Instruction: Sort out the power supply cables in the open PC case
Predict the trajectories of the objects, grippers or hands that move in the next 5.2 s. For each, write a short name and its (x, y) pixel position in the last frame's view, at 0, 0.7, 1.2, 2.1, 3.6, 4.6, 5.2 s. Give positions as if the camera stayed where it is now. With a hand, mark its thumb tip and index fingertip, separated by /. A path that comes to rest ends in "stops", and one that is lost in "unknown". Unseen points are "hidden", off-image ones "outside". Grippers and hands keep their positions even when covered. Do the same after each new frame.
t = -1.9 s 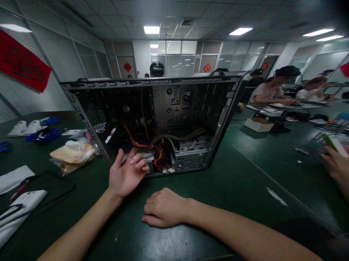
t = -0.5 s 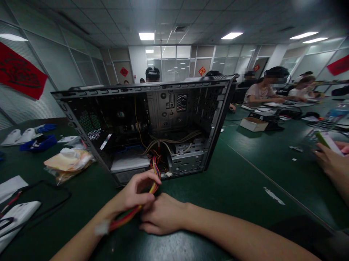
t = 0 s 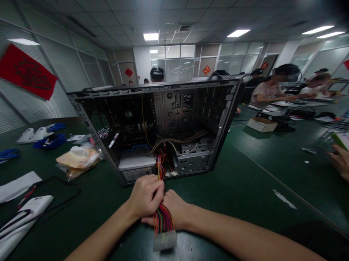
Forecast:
multicolored power cable bundle with white 24-pin connector: (162, 217) (181, 182) (164, 202) (165, 176) (161, 176) stops
left hand: (163, 187)/(162, 196) (164, 189)/(167, 181) (167, 220)/(167, 186) (163, 181)/(165, 191) (158, 176)/(161, 186) (161, 179)/(165, 185) (160, 177)/(162, 171)
right hand: (144, 227)/(152, 211) (172, 178)/(165, 184) (157, 202)/(158, 196) (164, 177)/(156, 186) (164, 174)/(157, 189) (164, 178)/(160, 193) (167, 174)/(165, 193)

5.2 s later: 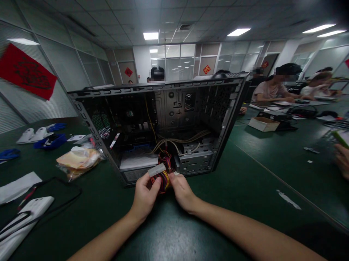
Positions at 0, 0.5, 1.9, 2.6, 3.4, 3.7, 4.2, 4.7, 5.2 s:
multicolored power cable bundle with white 24-pin connector: (162, 178) (162, 176) (163, 168) (129, 132) (133, 132) (134, 131) (131, 132) (128, 135) (139, 146)
left hand: (163, 177)/(165, 172) (160, 175)/(161, 170) (163, 178)/(166, 177) (170, 191)/(175, 198) (171, 194)/(173, 204) (173, 197)/(177, 204) (174, 195)/(176, 203) (158, 177)/(162, 171) (143, 164)/(147, 154)
right hand: (170, 174)/(167, 194) (166, 174)/(172, 189) (161, 174)/(155, 170) (132, 136)/(136, 138) (134, 135)/(139, 137) (136, 134)/(141, 136) (133, 133)/(138, 136) (126, 129)/(134, 139) (155, 205)/(166, 208)

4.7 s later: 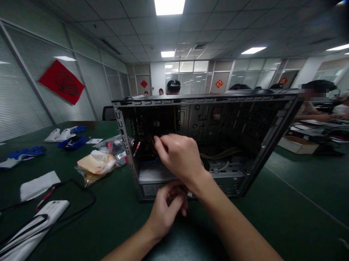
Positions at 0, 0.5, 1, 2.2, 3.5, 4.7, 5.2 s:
multicolored power cable bundle with white 24-pin connector: (153, 144) (165, 157) (166, 179) (202, 238) (184, 195) (179, 200) (178, 192)
left hand: (185, 195)/(187, 188) (169, 178)/(173, 166) (179, 196)/(192, 201) (209, 251)/(227, 240) (188, 191)/(189, 201) (192, 200)/(185, 199) (188, 194)/(187, 192)
right hand: (156, 138)/(161, 148) (178, 230)/(189, 236) (175, 242)/(187, 240) unknown

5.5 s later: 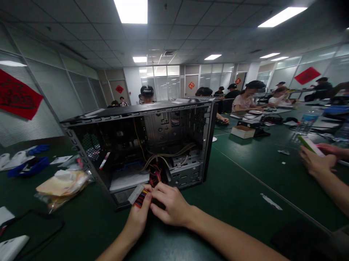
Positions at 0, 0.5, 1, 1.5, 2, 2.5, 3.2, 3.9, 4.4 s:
multicolored power cable bundle with white 24-pin connector: (142, 197) (145, 200) (142, 202) (143, 204) (146, 205) (146, 207) (146, 183) (124, 151) (122, 150)
left hand: (150, 193)/(152, 191) (154, 196)/(156, 196) (149, 201)/(153, 194) (147, 201)/(161, 198) (152, 208)/(162, 201) (150, 211)/(161, 197) (155, 197)/(163, 204) (166, 213)/(168, 222) (167, 219)/(169, 228)
right hand: (152, 205)/(150, 201) (154, 208)/(154, 207) (151, 213)/(145, 210) (151, 214)/(150, 210) (151, 216)/(147, 216) (151, 216)/(145, 212) (147, 189)/(140, 183) (127, 154)/(128, 153) (126, 153)/(129, 152)

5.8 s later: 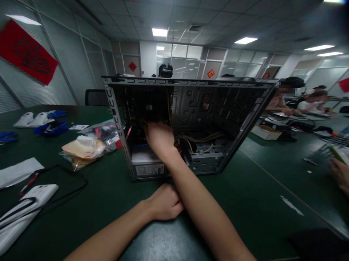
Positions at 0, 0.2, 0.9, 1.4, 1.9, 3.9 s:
multicolored power cable bundle with white 24-pin connector: (145, 124) (144, 125) (145, 122) (159, 138) (159, 138) (181, 159)
left hand: (185, 205)/(193, 203) (185, 204)/(197, 199) (186, 190)/(187, 197) (158, 153)/(168, 149) (159, 155)/(167, 147) unknown
right hand: (147, 127)/(150, 130) (147, 125)/(149, 130) (146, 122)/(149, 129) (149, 215)/(162, 207) (158, 198)/(163, 195) (158, 198)/(157, 185)

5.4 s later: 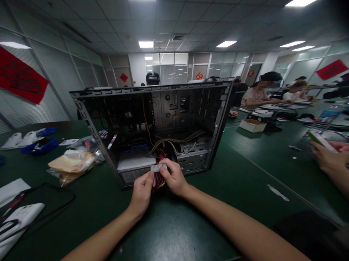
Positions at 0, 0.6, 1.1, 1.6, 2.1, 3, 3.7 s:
multicolored power cable bundle with white 24-pin connector: (158, 178) (156, 176) (155, 178) (160, 178) (157, 179) (157, 175) (151, 171)
left hand: (154, 173)/(155, 186) (151, 174)/(153, 176) (153, 174)/(158, 173) (158, 175)/(163, 179) (160, 176)/(164, 183) (166, 176)/(165, 171) (157, 172)/(159, 174)

